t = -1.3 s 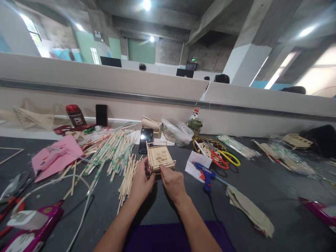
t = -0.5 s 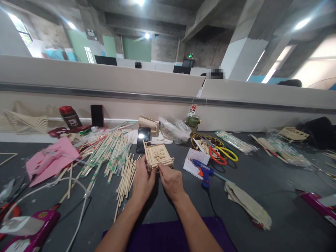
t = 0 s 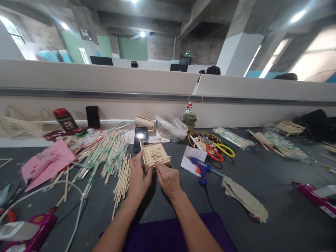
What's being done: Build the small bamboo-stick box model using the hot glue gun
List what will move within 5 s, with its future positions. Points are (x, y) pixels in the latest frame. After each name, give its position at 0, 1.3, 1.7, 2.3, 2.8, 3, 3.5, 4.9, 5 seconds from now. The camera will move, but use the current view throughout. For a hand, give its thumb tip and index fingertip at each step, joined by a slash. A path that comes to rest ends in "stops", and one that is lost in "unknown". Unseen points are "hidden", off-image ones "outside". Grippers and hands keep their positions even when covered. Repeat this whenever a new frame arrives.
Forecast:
left hand: (151, 166)/(142, 151) (151, 166)/(146, 152) (152, 167)/(146, 151) (143, 150)/(146, 145) (155, 151)/(158, 157) (155, 153)/(157, 158) (155, 162)/(158, 147) (152, 163)/(157, 150) (153, 162)/(157, 150)
right hand: (157, 168)/(154, 164) (158, 169)/(155, 171) (159, 168)/(155, 171) (159, 169)/(155, 169) (159, 170)/(155, 172) (160, 170)/(155, 170) (160, 168)/(158, 173) (168, 159)/(167, 159) (168, 159)/(167, 159)

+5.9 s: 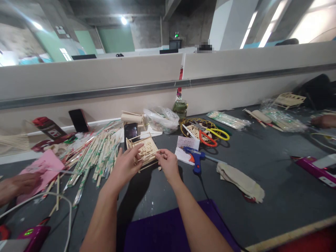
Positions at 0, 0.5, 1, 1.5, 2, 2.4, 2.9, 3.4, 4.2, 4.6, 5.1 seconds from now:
left hand: (140, 160)/(144, 146) (145, 158)/(144, 145) (140, 151)/(144, 145) (139, 150)/(143, 143) (139, 150)/(142, 144) (139, 151)/(143, 144) (146, 160)/(144, 145) (139, 162)/(143, 146) stops
right hand: (156, 154)/(156, 154) (156, 154)/(157, 151) (156, 159)/(152, 161) (155, 159)/(151, 160) (154, 159)/(150, 160) (157, 160)/(153, 162) (156, 163)/(152, 163) (162, 160)/(160, 163) (158, 165)/(159, 162) (157, 160)/(160, 158) (155, 159)/(156, 161)

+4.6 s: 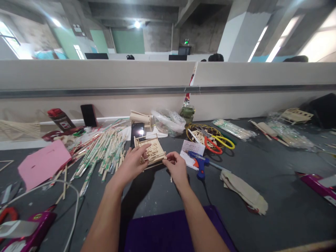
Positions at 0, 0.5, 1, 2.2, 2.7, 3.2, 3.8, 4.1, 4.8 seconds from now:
right hand: (164, 160)/(166, 159) (161, 159)/(162, 161) (163, 160)/(164, 159) (164, 160)/(170, 153) (164, 160)/(167, 153) unknown

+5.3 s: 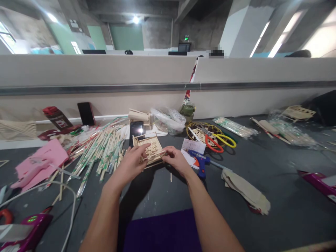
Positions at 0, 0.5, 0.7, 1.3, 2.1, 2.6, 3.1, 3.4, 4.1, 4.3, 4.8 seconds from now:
left hand: (145, 160)/(151, 146) (145, 160)/(150, 145) (145, 159)/(150, 145) (146, 160)/(151, 145) (146, 159)/(151, 145) (146, 160)/(151, 145) (146, 160)/(151, 145) (146, 160)/(151, 145) (145, 159)/(149, 143) (139, 150)/(140, 140) (133, 166)/(130, 160)
right hand: (163, 158)/(161, 155) (162, 158)/(161, 155) (162, 158)/(161, 155) (163, 158)/(161, 155) (163, 158)/(161, 155) (162, 158)/(161, 155) (163, 158)/(162, 152) (165, 155)/(164, 149) (170, 148)/(170, 146) (172, 148)/(171, 146) (153, 164)/(152, 166)

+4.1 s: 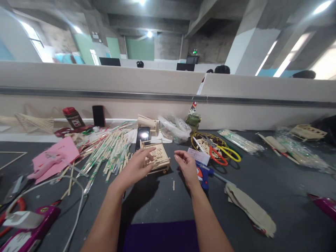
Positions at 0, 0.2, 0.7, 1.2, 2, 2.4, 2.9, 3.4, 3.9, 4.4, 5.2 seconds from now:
left hand: (152, 163)/(156, 149) (147, 155)/(149, 145) (140, 169)/(137, 163) (146, 172)/(143, 169) (145, 172)/(144, 171) (145, 172)/(144, 171) (145, 172)/(144, 171) (146, 172)/(144, 170) (143, 171)/(142, 170) (143, 168)/(142, 165) (136, 167)/(136, 164)
right hand: (176, 156)/(176, 153) (177, 155)/(177, 154) (159, 169)/(158, 171) (153, 170)/(152, 172) (153, 172)/(149, 171) (153, 173)/(149, 171) (153, 172)/(149, 171) (164, 167)/(161, 165) (172, 163)/(169, 161) (170, 170)/(168, 164) (166, 175)/(161, 175)

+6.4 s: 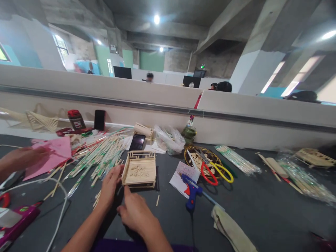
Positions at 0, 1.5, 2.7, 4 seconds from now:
small bamboo-stick box model: (140, 171) (139, 170) (146, 169) (147, 164)
left hand: (120, 167)/(124, 167) (117, 170)/(122, 173) (122, 170)/(129, 171) (129, 163)/(129, 158)
right hand: (119, 211)/(124, 189) (124, 204)/(122, 192) (141, 186)/(139, 189) (146, 188)/(146, 189)

